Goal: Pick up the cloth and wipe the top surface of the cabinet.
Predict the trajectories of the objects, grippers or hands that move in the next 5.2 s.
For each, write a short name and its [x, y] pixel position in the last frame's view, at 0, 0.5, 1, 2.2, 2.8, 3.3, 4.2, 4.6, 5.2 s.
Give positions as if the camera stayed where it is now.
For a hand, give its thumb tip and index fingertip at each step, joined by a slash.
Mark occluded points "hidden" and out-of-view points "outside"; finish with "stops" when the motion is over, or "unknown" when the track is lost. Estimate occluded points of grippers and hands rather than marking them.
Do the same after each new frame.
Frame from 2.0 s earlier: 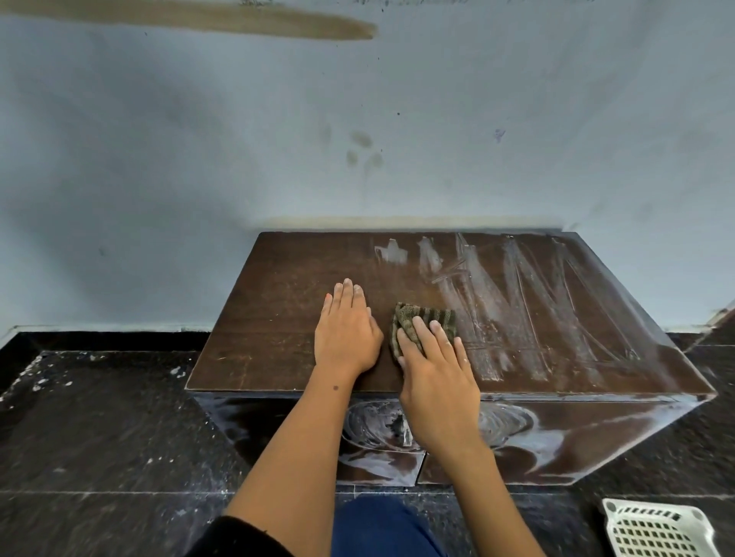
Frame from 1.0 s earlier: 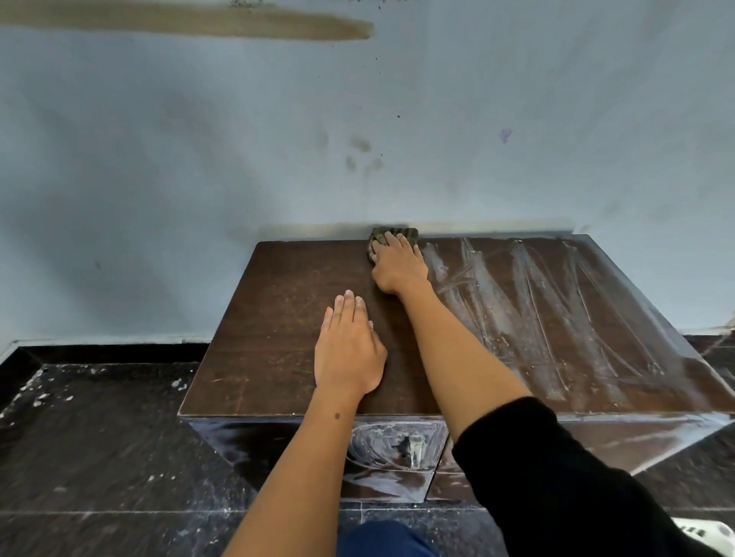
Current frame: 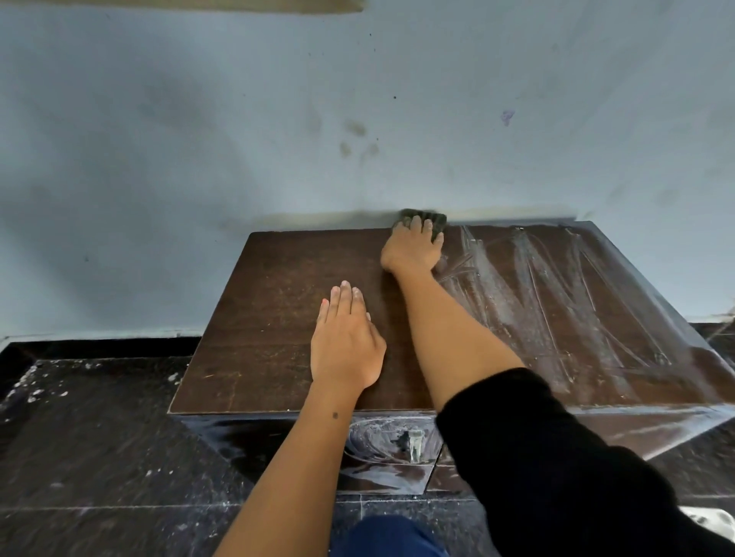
green checked cloth: [420, 225] [417, 227] [439, 290] [479, 339] [479, 332] [288, 362] [289, 300] [262, 348] [464, 342]
left hand: [364, 310]/[354, 279] [363, 310]/[352, 279] [370, 307]/[352, 278] [417, 329]/[398, 295] [386, 335]/[367, 298] [234, 356]/[231, 344] [140, 353]/[162, 357] [204, 329]/[220, 350] [441, 312]/[417, 287]
right hand: [397, 243]/[409, 218] [401, 245]/[402, 219] [422, 309]/[417, 278] [464, 362]/[452, 326] [458, 349]/[449, 320] [239, 415]/[248, 349] [261, 326]/[264, 305] [239, 387]/[233, 350] [435, 378]/[435, 323]

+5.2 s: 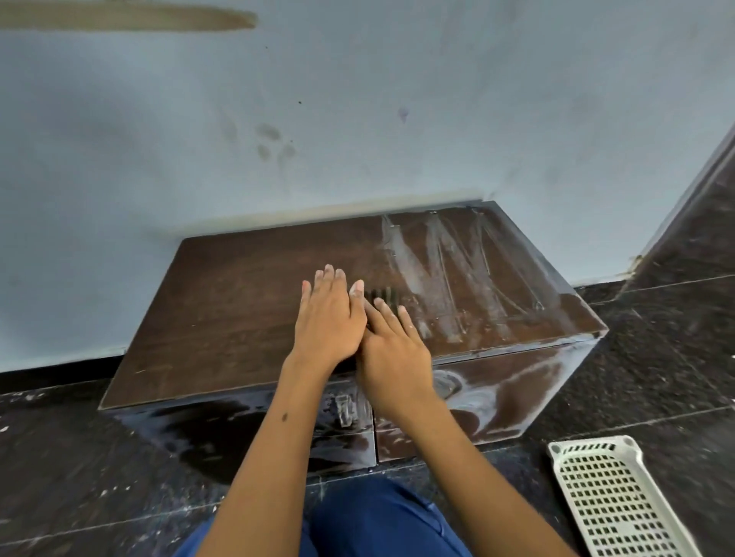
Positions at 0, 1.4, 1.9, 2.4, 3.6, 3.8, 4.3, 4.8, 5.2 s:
green checked cloth: [377, 308] [423, 277] [434, 289] [426, 285] [392, 211] [369, 213] [420, 207] [428, 217] [450, 282]
left hand: [355, 284]/[338, 267] [376, 283]/[361, 259] [377, 281]/[363, 256] [382, 285]/[368, 261] [382, 282]/[366, 256] [384, 282]/[367, 256] [382, 282]/[368, 257] [404, 282]/[380, 260] [401, 280]/[375, 264]
right hand: [354, 341]/[351, 295] [410, 292]/[403, 270] [420, 306]/[411, 282] [412, 301]/[403, 277] [371, 224]/[376, 207] [350, 226]/[349, 215] [402, 221]/[402, 207] [415, 230]/[410, 216] [438, 296]/[427, 271]

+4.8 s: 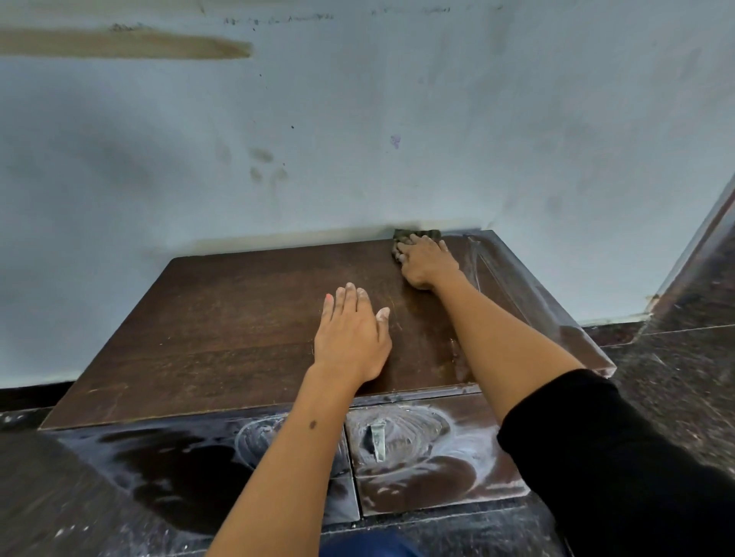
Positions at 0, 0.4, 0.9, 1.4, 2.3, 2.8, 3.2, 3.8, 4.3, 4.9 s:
green checked cloth: [417, 243] [433, 310] [422, 278] [427, 284] [313, 323] [353, 279] [364, 315] [459, 327] [471, 300] [470, 283]
left hand: [382, 308]/[360, 285] [379, 306]/[354, 289] [397, 305]/[373, 286] [393, 321]/[371, 295] [300, 281]/[278, 276] [297, 306]/[278, 306] [345, 294]/[323, 290] [413, 321]/[390, 292] stops
right hand: [402, 256]/[399, 243] [419, 325]/[409, 298] [406, 289]/[399, 273] [411, 294]/[404, 275] [272, 369]/[274, 322] [337, 294]/[331, 273] [334, 353]/[334, 302] [448, 342]/[434, 314] [455, 314]/[446, 293] [454, 297]/[446, 278]

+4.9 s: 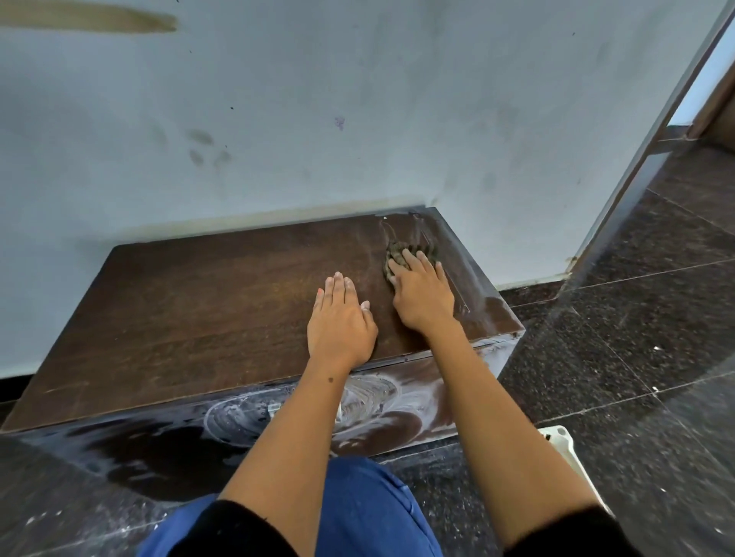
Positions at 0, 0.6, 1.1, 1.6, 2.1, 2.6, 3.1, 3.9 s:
green checked cloth: [411, 261] [400, 239] [404, 250] [312, 218] [420, 209] [370, 212] [443, 272] [445, 289]
right hand: [396, 275]/[390, 256] [386, 251]/[380, 235] [392, 260]/[385, 241] [300, 239]/[293, 222] [406, 222]/[404, 208] [359, 228]/[351, 214] [434, 288]/[423, 267] [434, 309]/[424, 283]

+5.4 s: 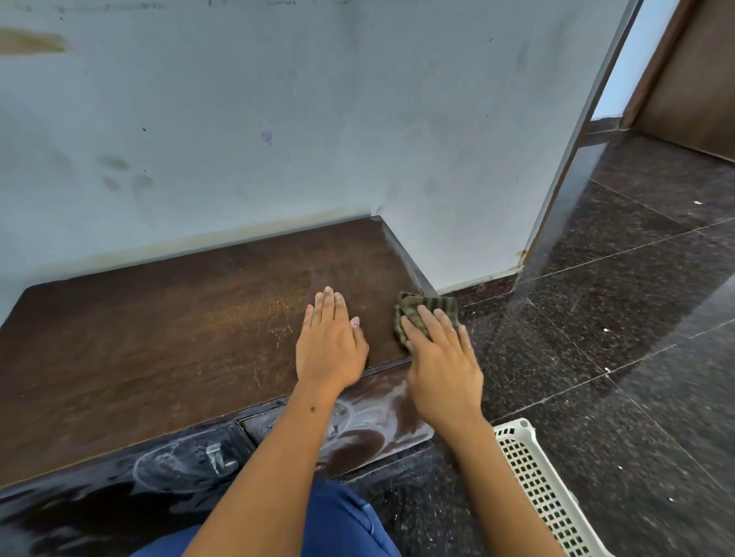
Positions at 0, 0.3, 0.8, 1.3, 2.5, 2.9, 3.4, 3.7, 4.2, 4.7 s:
green checked cloth: [425, 317] [424, 276] [421, 276] [418, 277] [355, 313] [42, 395] [273, 289] [412, 282] [19, 417] [252, 333]
left hand: [351, 315]/[335, 287] [353, 314]/[336, 287] [353, 315]/[336, 288] [352, 315]/[335, 285] [241, 326]/[229, 306] [11, 406]/[13, 374] [88, 392]/[90, 369] outside/[19, 435] outside outside
right hand: [414, 346]/[404, 309] [412, 292]/[404, 266] [411, 291]/[402, 266] [409, 291]/[397, 265] [324, 336]/[332, 303] outside [253, 308]/[257, 287] [387, 301]/[398, 280] outside [239, 360]/[240, 331]

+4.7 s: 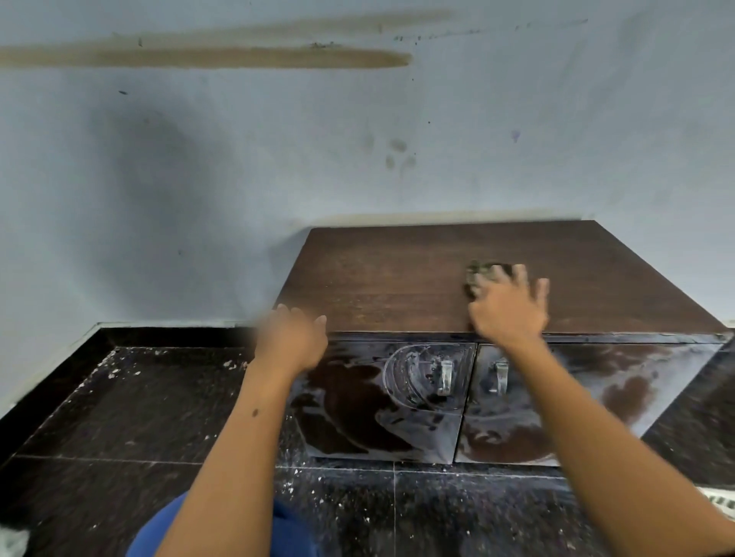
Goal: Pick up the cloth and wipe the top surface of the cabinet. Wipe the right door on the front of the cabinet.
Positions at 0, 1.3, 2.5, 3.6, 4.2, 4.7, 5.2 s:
green checked cloth: [491, 281] [449, 243] [516, 309] [543, 400] [563, 373] [523, 350] [552, 344]
left hand: [316, 315]/[292, 310] [356, 283]/[347, 293] [388, 347]/[364, 321] [501, 370]/[526, 377] [459, 373]/[446, 364] [444, 375]/[440, 376] [438, 374]/[439, 374]
right hand: [479, 299]/[475, 280] [436, 251]/[433, 241] [515, 337]/[490, 302] [568, 375]/[519, 366] [563, 364]/[566, 345] [510, 371]/[504, 345] [528, 369]/[540, 338]

